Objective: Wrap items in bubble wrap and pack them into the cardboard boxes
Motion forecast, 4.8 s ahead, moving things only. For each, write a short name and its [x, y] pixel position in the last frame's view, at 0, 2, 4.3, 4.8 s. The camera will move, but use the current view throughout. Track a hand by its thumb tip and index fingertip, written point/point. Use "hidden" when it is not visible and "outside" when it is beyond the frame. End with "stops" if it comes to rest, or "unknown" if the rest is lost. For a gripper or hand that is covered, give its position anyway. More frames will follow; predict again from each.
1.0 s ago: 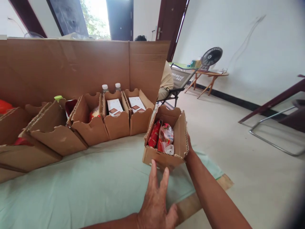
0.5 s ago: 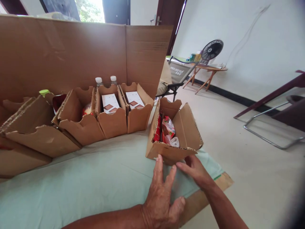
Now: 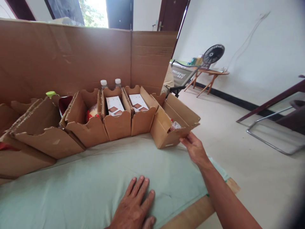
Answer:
cardboard box with red snack packets: [173, 123] [94, 145] stops
cardboard box with white carton: [141, 111] [155, 163] [87, 143] [87, 143]
left hand: [149, 214]/[154, 192] [109, 195]/[104, 161] outside outside
right hand: [179, 138]/[179, 131] [159, 191]/[161, 180] unknown

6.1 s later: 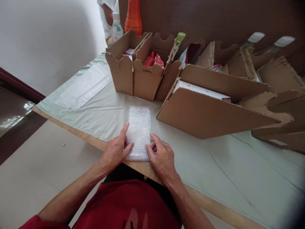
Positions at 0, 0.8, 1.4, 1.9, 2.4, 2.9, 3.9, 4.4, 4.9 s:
bubble wrap strip: [139, 134] [141, 132] [143, 130] [144, 130] [144, 134] [137, 142] [261, 108] [238, 113] outside
left hand: [129, 143]/[128, 124] [132, 151]/[132, 139] [133, 140]/[134, 132] [135, 133]/[137, 127] [135, 132]/[136, 126] [138, 145]/[130, 127] [155, 149]/[156, 142] [155, 150]/[161, 145] [152, 129]/[150, 120]
right hand: [149, 145]/[148, 136] [147, 153]/[142, 151] [148, 149]/[143, 145] [149, 144]/[145, 137] [150, 144]/[146, 135] [152, 148]/[143, 141] [289, 97]/[286, 97] [251, 101]/[243, 103] outside/[293, 129]

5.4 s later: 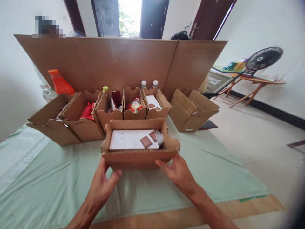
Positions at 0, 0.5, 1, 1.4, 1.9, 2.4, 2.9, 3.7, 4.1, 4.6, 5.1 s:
cardboard box with white carton: [139, 145] [143, 158] [189, 157] [188, 154] [199, 149] [195, 144] [196, 144] [175, 110] stops
cardboard box with white carton: [156, 105] [156, 105] [156, 105] [156, 105] [156, 105] [156, 105] [156, 105] [156, 105] [156, 105] [156, 116] [199, 171]
left hand: [117, 168]/[112, 152] [115, 186]/[111, 168] [155, 155]/[148, 140] [163, 179]/[162, 157] [171, 180]/[174, 157] [166, 177]/[171, 155] [167, 178]/[172, 155] [168, 183]/[175, 167] [168, 184]/[176, 170] [160, 168]/[163, 157] [152, 175]/[145, 151]
right hand: [153, 157]/[154, 145] [163, 172]/[163, 164] [209, 213]/[219, 195] [200, 185]/[199, 169] [201, 177]/[201, 177] [194, 175]/[196, 175] [194, 174]/[197, 174] [181, 134]/[183, 131] [174, 133]/[172, 127] [164, 122]/[160, 123] [233, 215]/[239, 195]

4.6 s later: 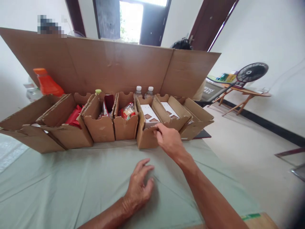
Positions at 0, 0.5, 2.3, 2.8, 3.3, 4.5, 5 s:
cardboard box with white carton: [149, 123] [192, 186] [129, 133] stops
short bubble wrap strip: hidden hidden outside outside outside [63, 222] [73, 205]
left hand: [150, 181]/[154, 169] [140, 191]/[134, 163] outside outside outside outside outside
right hand: [157, 131]/[153, 131] outside/[233, 217] unknown

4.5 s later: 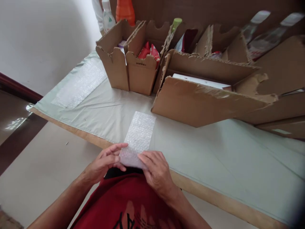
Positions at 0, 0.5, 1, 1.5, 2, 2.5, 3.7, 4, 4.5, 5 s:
short bubble wrap strip: [138, 140] [143, 134] [127, 130] [108, 114] [115, 111] [140, 109] [67, 88] [82, 79] [84, 80] [84, 80]
bubble wrap strip: [82, 84] [82, 84] [82, 84] [82, 84] [86, 80] [81, 82] [119, 129] [118, 129] [119, 131] [130, 137]
left hand: [120, 156]/[126, 145] [130, 146]/[135, 143] [109, 140]/[121, 139] [69, 95]/[71, 90] [75, 90]/[72, 85] [79, 83]/[75, 84] [64, 76]/[66, 69] [78, 69]/[77, 65] [100, 109]/[97, 111] [122, 105]/[121, 105]
right hand: [145, 162]/[134, 155] [150, 151]/[148, 143] [131, 127]/[133, 117] [114, 129]/[108, 128] [122, 114]/[124, 117] [152, 115]/[152, 118] [122, 136]/[117, 128] [122, 136]/[117, 128] [134, 147]/[131, 139] [142, 161]/[138, 157]

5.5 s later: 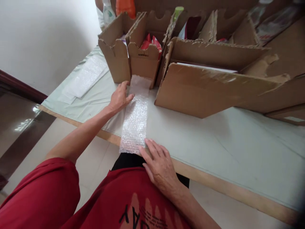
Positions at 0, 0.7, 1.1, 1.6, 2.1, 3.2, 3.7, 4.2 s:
bubble wrap strip: [135, 116] [134, 119] [135, 116] [135, 115] [137, 116] [139, 117] [137, 130] [144, 130]
left hand: [131, 96]/[129, 86] [122, 141]/[126, 139] [123, 134]/[123, 122] [123, 136]/[127, 132] [127, 134]/[129, 127] [126, 128]/[125, 121] [137, 133]/[141, 128] [145, 133]/[145, 124]
right hand: [148, 159]/[139, 148] [144, 140]/[142, 134] [135, 147]/[131, 140] [138, 137]/[135, 134] [140, 137]/[135, 133] [143, 130]/[139, 124] [143, 137]/[140, 131] [149, 135]/[148, 125]

